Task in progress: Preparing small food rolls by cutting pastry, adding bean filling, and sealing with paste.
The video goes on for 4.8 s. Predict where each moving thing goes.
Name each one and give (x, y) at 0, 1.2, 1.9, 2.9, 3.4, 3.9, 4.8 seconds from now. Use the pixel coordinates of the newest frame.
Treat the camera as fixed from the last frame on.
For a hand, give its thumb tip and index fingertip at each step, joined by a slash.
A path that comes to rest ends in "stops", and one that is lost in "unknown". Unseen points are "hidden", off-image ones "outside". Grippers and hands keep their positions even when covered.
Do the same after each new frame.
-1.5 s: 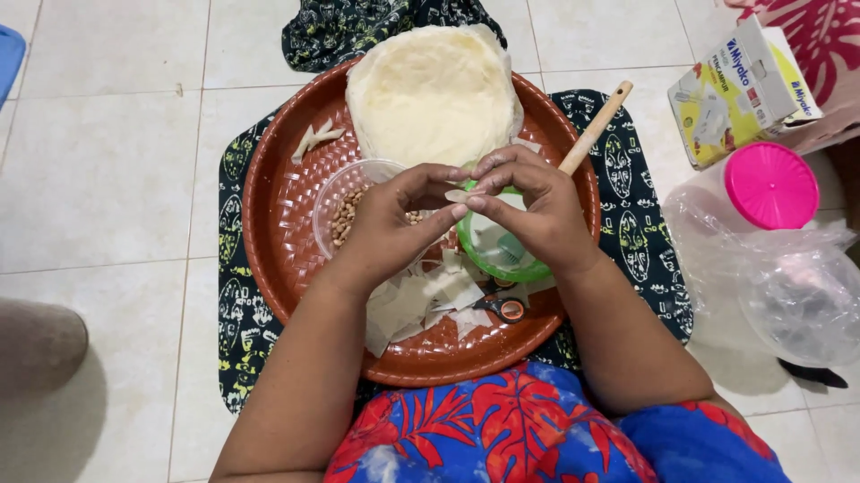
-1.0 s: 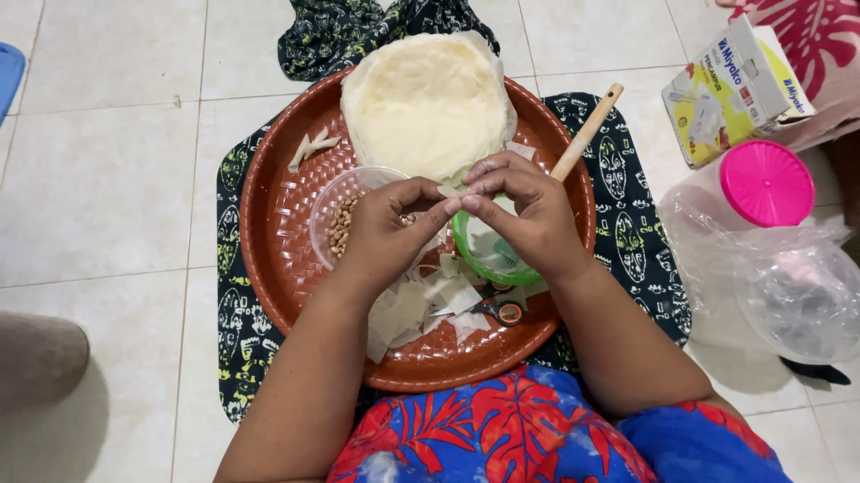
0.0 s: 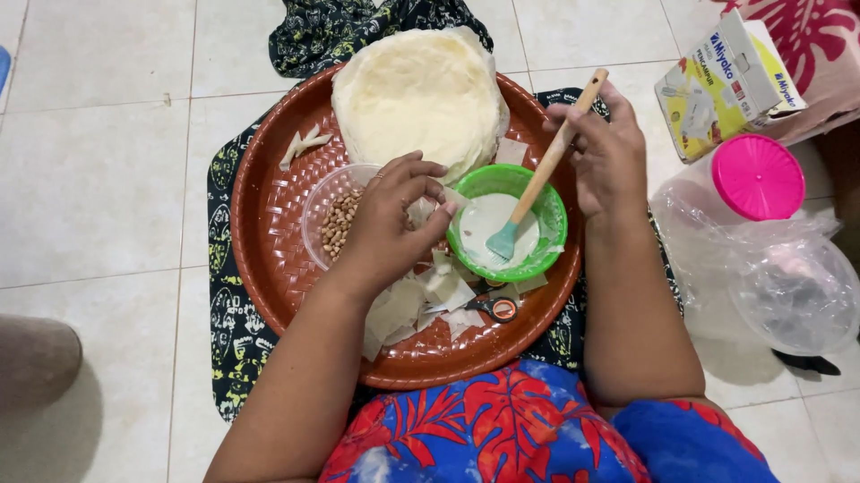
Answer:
small filled pastry roll: (453, 199) (474, 207) (466, 201) (463, 194) (462, 195) (458, 195) (454, 200)
teal pastry brush with wooden handle: (551, 161) (633, 177) (565, 162) (548, 161) stops
left hand: (450, 214)/(441, 212) (467, 231)/(461, 224) (463, 217)/(457, 215) (463, 209)/(451, 208) (462, 212)/(450, 210) (461, 212)/(446, 208) (470, 220)/(448, 201)
right hand: (575, 116)/(592, 85) (707, 162)/(701, 138) (592, 115)/(589, 94) (487, 194)/(478, 190) (476, 207)/(475, 198) (466, 210)/(468, 203) (462, 213)/(461, 209)

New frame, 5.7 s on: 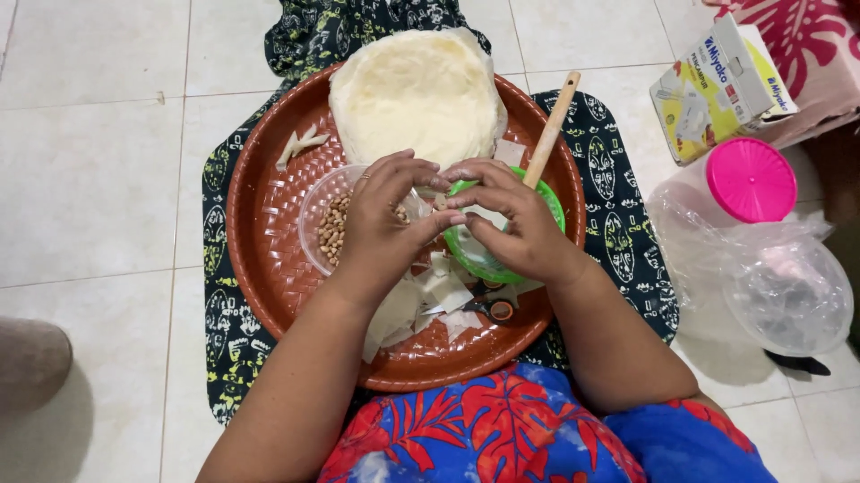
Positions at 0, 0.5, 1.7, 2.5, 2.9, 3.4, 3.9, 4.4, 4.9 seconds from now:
small filled pastry roll: (442, 200) (439, 195) (435, 192) (292, 119) (325, 130) stops
cut square of pastry: hidden hidden hidden (405, 321) (405, 321) (405, 321) (413, 321) (415, 315) (391, 246)
left hand: (463, 219)/(443, 191) (463, 214)/(437, 200) (454, 202)/(428, 195) (306, 127)/(278, 107) (290, 100)/(282, 93) (397, 344)/(399, 328) (386, 345)/(396, 317) (403, 310)/(397, 285) (390, 249)/(363, 204)
right hand: (462, 215)/(444, 207) (466, 216)/(442, 205) (463, 214)/(444, 199) (479, 207)/(460, 188) (483, 206)/(463, 187) (478, 197)/(461, 179) (507, 182)/(495, 157) (496, 178)/(484, 162) (481, 191)/(467, 174)

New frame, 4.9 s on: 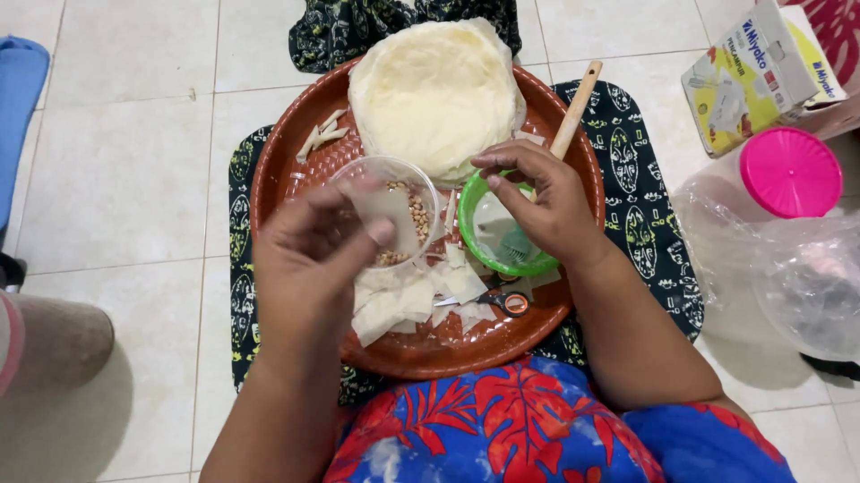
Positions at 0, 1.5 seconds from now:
cut square of pastry: (383, 215) (318, 136)
left hand: (395, 232)/(370, 188) (325, 139)/(325, 131)
right hand: (489, 177)/(475, 160) (387, 236)/(390, 238)

